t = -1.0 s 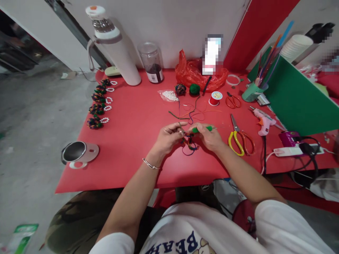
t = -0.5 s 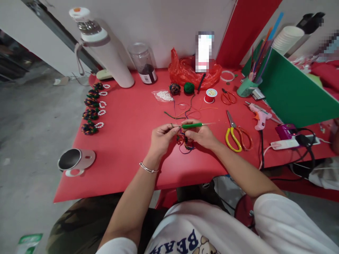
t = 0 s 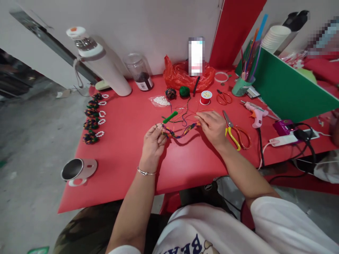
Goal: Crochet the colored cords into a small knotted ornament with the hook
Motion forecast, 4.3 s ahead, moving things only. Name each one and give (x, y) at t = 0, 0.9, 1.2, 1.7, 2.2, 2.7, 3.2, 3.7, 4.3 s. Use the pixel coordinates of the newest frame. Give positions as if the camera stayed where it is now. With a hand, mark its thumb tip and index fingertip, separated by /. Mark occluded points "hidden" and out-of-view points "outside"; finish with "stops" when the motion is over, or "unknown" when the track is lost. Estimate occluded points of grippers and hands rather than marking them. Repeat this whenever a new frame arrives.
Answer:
green-handled crochet hook: (170, 117) (168, 117) (160, 115) (163, 115) (168, 118) (174, 120) (180, 126) (177, 133) (173, 152)
multicolored crocheted cord piece: (180, 134) (176, 131) (177, 127) (179, 120) (180, 127) (178, 137) (180, 134) stops
left hand: (166, 125)/(162, 128) (162, 123)/(158, 127) (156, 121)/(154, 128) (158, 121)/(155, 127) (164, 122)/(161, 129) (170, 124)/(166, 130) (175, 127)/(171, 130) (173, 128)/(170, 131) (187, 137)/(178, 131)
right hand: (197, 117)/(194, 116) (187, 135)/(187, 134) (189, 129)/(192, 129) (198, 115)/(201, 108) (195, 116)/(196, 118) (181, 139)/(180, 138) (183, 134)/(183, 136) (184, 136)/(186, 139) (185, 136)/(185, 139)

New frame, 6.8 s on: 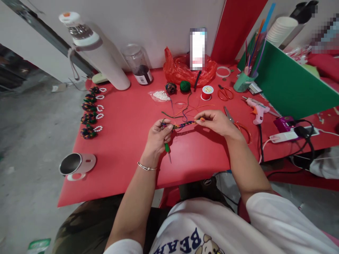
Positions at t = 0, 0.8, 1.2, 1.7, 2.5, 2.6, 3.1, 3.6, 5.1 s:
right hand: (195, 122)/(193, 120) (205, 110)/(203, 106) (203, 113)/(203, 110) (204, 111)/(204, 108) (204, 111)/(203, 108) (204, 111)/(204, 108) (204, 112)/(203, 109) (204, 112)/(204, 109) (184, 132)/(182, 132)

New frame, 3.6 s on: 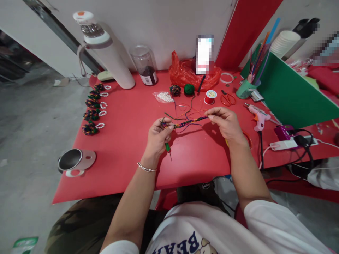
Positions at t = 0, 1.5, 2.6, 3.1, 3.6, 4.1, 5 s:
green-handled crochet hook: (167, 145) (173, 147) (190, 135) (194, 131) (198, 126) (197, 127) (201, 127)
multicolored crocheted cord piece: (185, 123) (184, 131) (177, 129) (180, 131) (186, 133) stops
left hand: (176, 127)/(169, 121) (184, 130)/(177, 125) (176, 123)/(178, 121) (171, 116)/(184, 119) (180, 124)/(180, 120) (187, 131)/(180, 117) (185, 133)/(178, 116)
right hand: (208, 116)/(208, 113) (186, 135)/(185, 134) (180, 133)/(177, 131) (182, 128)/(179, 129) (188, 122)/(183, 126) (187, 123)/(182, 128) (189, 124)/(185, 129)

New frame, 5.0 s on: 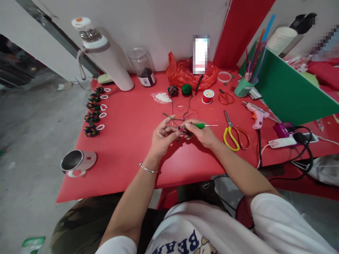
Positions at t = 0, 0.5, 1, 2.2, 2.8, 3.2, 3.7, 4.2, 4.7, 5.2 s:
green-handled crochet hook: (198, 126) (196, 125) (196, 130) (195, 122) (196, 122) (196, 123) (197, 123) (198, 122) (197, 126) (191, 139)
multicolored crocheted cord piece: (185, 133) (185, 135) (181, 135) (183, 136) (184, 138) (184, 138) (185, 137) (185, 137) (184, 135) (178, 137)
left hand: (181, 132)/(175, 116) (180, 130)/(170, 112) (179, 128)/(168, 111) (179, 132)/(176, 119) (179, 133)/(177, 119) (179, 133)/(176, 119) (178, 133)/(176, 120) (179, 133)/(175, 120) (178, 132)/(174, 120) (176, 130)/(172, 119)
right hand: (184, 123)/(182, 128) (186, 120)/(181, 125) (184, 126)/(179, 125) (190, 118)/(186, 122) (190, 116)/(186, 123) (190, 118)/(187, 124) (188, 120)/(187, 125) (188, 119)/(187, 125) (186, 124)/(185, 129) (180, 138)/(177, 137)

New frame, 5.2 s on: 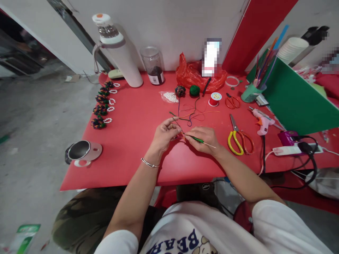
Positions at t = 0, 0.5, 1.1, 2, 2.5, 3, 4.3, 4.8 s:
green-handled crochet hook: (197, 139) (196, 140) (201, 134) (202, 130) (201, 132) (196, 138) (205, 130) (207, 129)
right hand: (186, 137)/(183, 136) (187, 135)/(182, 131) (188, 135)/(185, 132) (193, 126)/(189, 127) (189, 128)/(186, 129) (187, 135)/(183, 127) (195, 129)/(190, 130) (199, 126)/(193, 129)

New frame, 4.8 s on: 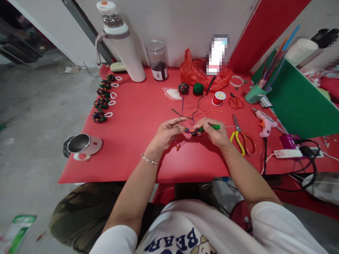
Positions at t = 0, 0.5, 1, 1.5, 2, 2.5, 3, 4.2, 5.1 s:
green-handled crochet hook: (211, 128) (211, 128) (205, 127) (201, 135) (208, 129) (212, 129) (203, 127) (196, 121) (194, 117)
multicolored crocheted cord piece: (191, 133) (191, 134) (191, 132) (189, 135) (189, 137) (186, 138) (194, 137) (197, 133) (193, 126)
left hand: (185, 130)/(187, 120) (185, 129)/(187, 119) (188, 127)/(186, 116) (191, 126)/(187, 114) (185, 129)/(185, 119) (182, 132)/(186, 123) (191, 128)/(189, 124) (186, 121)/(184, 121) (186, 119)/(182, 120)
right hand: (203, 124)/(196, 128) (203, 125)/(196, 128) (197, 125)/(191, 124) (190, 131)/(187, 125) (196, 133)/(191, 127) (200, 132)/(195, 131) (195, 125)/(189, 126) (195, 128)/(193, 125) (201, 123)/(198, 123)

